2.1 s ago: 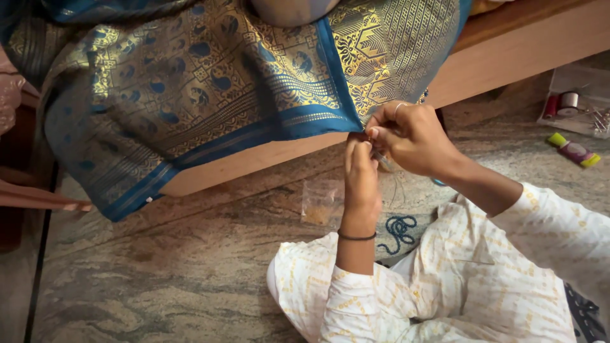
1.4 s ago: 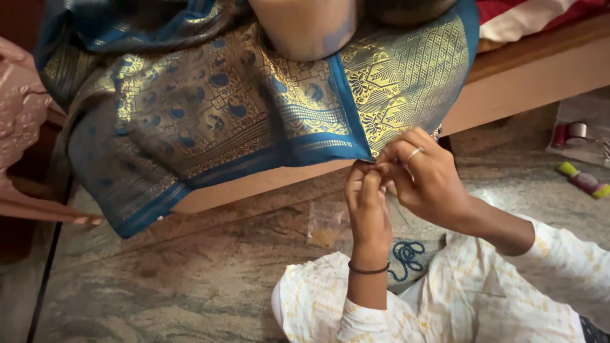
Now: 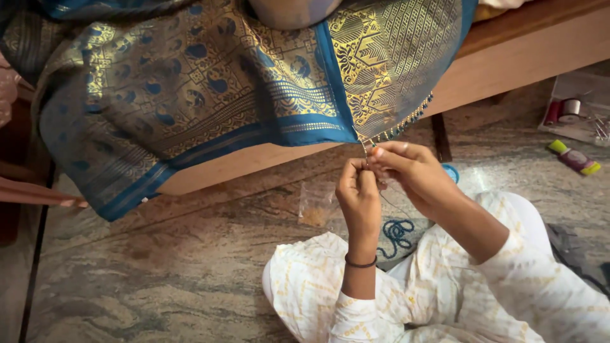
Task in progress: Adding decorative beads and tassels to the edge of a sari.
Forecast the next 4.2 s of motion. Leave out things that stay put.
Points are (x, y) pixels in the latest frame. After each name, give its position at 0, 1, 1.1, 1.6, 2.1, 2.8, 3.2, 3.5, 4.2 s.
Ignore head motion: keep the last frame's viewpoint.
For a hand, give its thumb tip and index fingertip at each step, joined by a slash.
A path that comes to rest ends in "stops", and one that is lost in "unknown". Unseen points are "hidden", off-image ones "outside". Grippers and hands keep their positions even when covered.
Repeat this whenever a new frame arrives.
blue and gold sari: (224, 95) (225, 95) (225, 94) (234, 99) (234, 99) (234, 99) (218, 113) (227, 111) (226, 102)
needle with teal thread: (369, 160) (371, 162) (371, 163) (389, 197) (397, 223) (400, 217) (392, 220) (382, 199) (370, 202)
left hand: (367, 169)/(374, 172) (361, 138)/(364, 142) (361, 138)/(364, 142) (374, 171)/(383, 166) (385, 199)/(392, 191) (357, 139)/(361, 134) (352, 157)/(349, 155) (348, 142)/(348, 142) (331, 108)/(331, 108)
right hand: (380, 151)/(374, 153) (376, 146)/(369, 151) (375, 151)/(370, 156) (402, 222)/(386, 216) (414, 280)/(403, 275) (426, 286)/(422, 274) (429, 284)/(421, 280) (416, 279)/(410, 280) (402, 278)/(398, 279)

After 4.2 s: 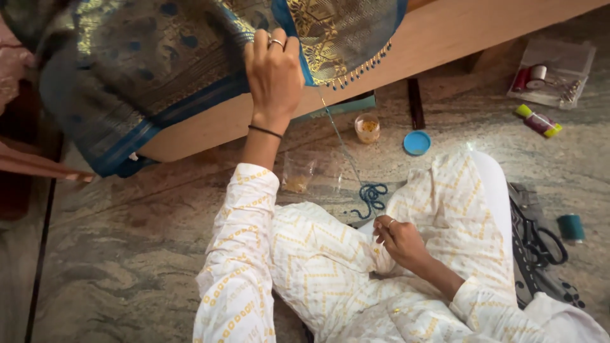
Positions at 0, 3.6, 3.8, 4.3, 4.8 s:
blue and gold sari: (200, 59) (202, 67) (205, 72) (211, 75) (258, 52)
needle with teal thread: (347, 157) (338, 138) (336, 140) (342, 145) (348, 138)
left hand: (294, 52)/(294, 52) outside outside outside (202, 42)/(186, 2)
right hand: (379, 226)/(376, 227) (363, 174)/(358, 176) (364, 175)/(355, 172) (364, 174)/(360, 181) (372, 175)/(365, 176)

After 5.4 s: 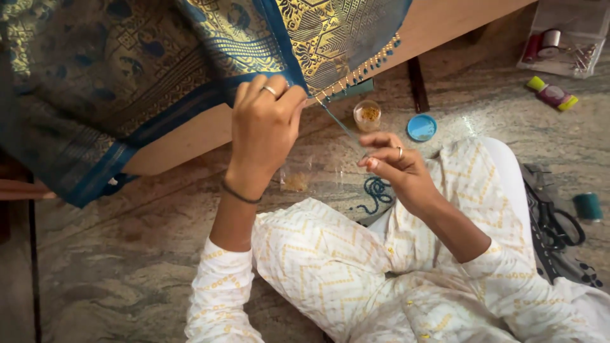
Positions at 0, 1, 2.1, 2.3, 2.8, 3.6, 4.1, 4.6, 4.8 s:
blue and gold sari: (172, 62) (166, 66) (163, 69) (163, 75) (177, 72) stops
needle with teal thread: (343, 127) (309, 107) (314, 96) (324, 107) (333, 114) (341, 112) (338, 122) (340, 129) (341, 127)
left hand: (306, 102)/(301, 101) (272, 67)/(268, 66) (275, 56)/(271, 59) (285, 55)/(278, 58) (302, 121)/(291, 105) (358, 128)/(369, 120) (355, 133)/(363, 122) (355, 139)/(362, 129) (356, 141)/(366, 131)
right hand: (371, 165)/(364, 166) (338, 161)/(333, 150) (332, 123)/(326, 123) (341, 137)/(333, 139) (352, 147)/(346, 141) (374, 155)/(375, 146) (359, 164)/(361, 155) stops

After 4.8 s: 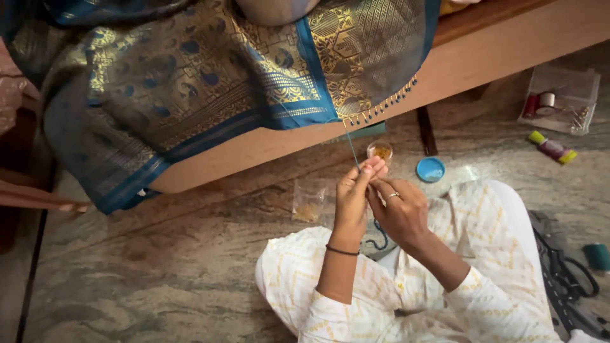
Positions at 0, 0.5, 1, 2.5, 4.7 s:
blue and gold sari: (217, 86) (217, 86) (216, 77) (231, 80) (222, 81)
needle with teal thread: (355, 152) (358, 156) (356, 156) (352, 124) (478, 179)
left hand: (367, 167)/(377, 159) (368, 178)/(374, 164) (347, 119)/(353, 121) (356, 125)/(352, 123) (354, 127)/(355, 124)
right hand: (369, 189)/(371, 182) (377, 187)/(377, 182) (373, 188)/(374, 186) (357, 119)/(352, 114) (577, 166)/(576, 155)

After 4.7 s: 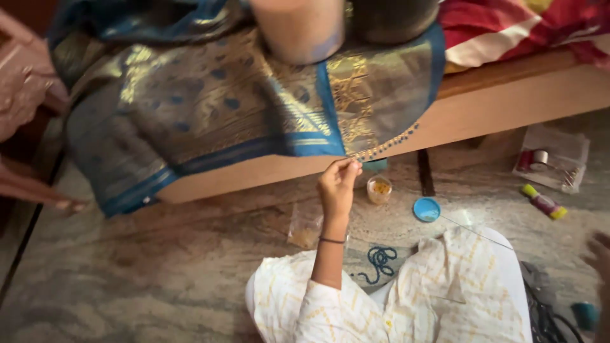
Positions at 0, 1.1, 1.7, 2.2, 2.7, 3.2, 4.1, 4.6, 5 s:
blue and gold sari: (238, 110) (231, 133) (235, 132) (234, 128) (233, 123) (238, 112) (241, 107) (246, 106) (242, 112)
needle with teal thread: (467, 227) (371, 133) (366, 137) (367, 136) hidden hidden hidden hidden hidden
left hand: (352, 164)/(353, 161) (351, 159)/(336, 159) (359, 156)/(356, 152) (359, 157)/(353, 146) (354, 151)/(354, 147) (355, 153)/(357, 152) (352, 167)/(349, 166) (354, 167)/(351, 169) (350, 170)/(348, 169)
right hand: (559, 225)/(558, 214) (373, 133)/(373, 132) (367, 138)/(370, 139) (368, 138)/(371, 138) (367, 139)/(370, 139) (367, 142)/(370, 143) (355, 161)/(359, 162) (358, 161)/(359, 165) (366, 150)/(371, 146)

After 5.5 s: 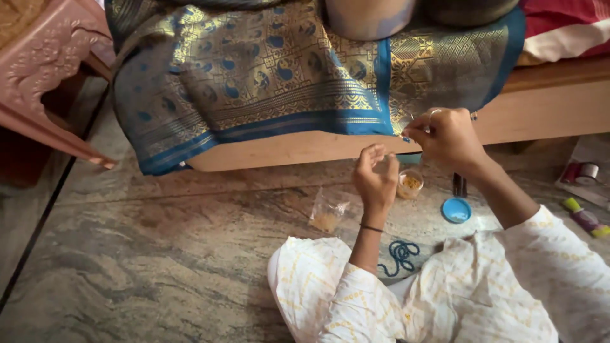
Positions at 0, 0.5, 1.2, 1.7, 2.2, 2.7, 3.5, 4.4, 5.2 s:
blue and gold sari: (286, 80) (290, 86) (290, 83) (289, 86) (290, 84) (289, 83) (294, 86) (303, 73) (305, 73)
needle with teal thread: (410, 117) (412, 114) (416, 117) (416, 112) (415, 108) (407, 112) (433, 130) (425, 131) (427, 136)
left hand: (391, 152)/(384, 147) (402, 144)/(396, 148) (395, 140)/(393, 136) (380, 141)/(389, 145) (396, 149)/(393, 144) (393, 141)/(394, 140) (386, 133)/(385, 128) (395, 139)/(400, 144) (398, 140)/(404, 137)
right hand: (406, 132)/(408, 126) (411, 125)/(412, 123) (410, 131)/(415, 126) (410, 128)/(414, 125) (412, 122)/(414, 121) (408, 127)/(407, 124) (435, 137)/(437, 124) (437, 142)/(432, 133) (439, 145)/(431, 137)

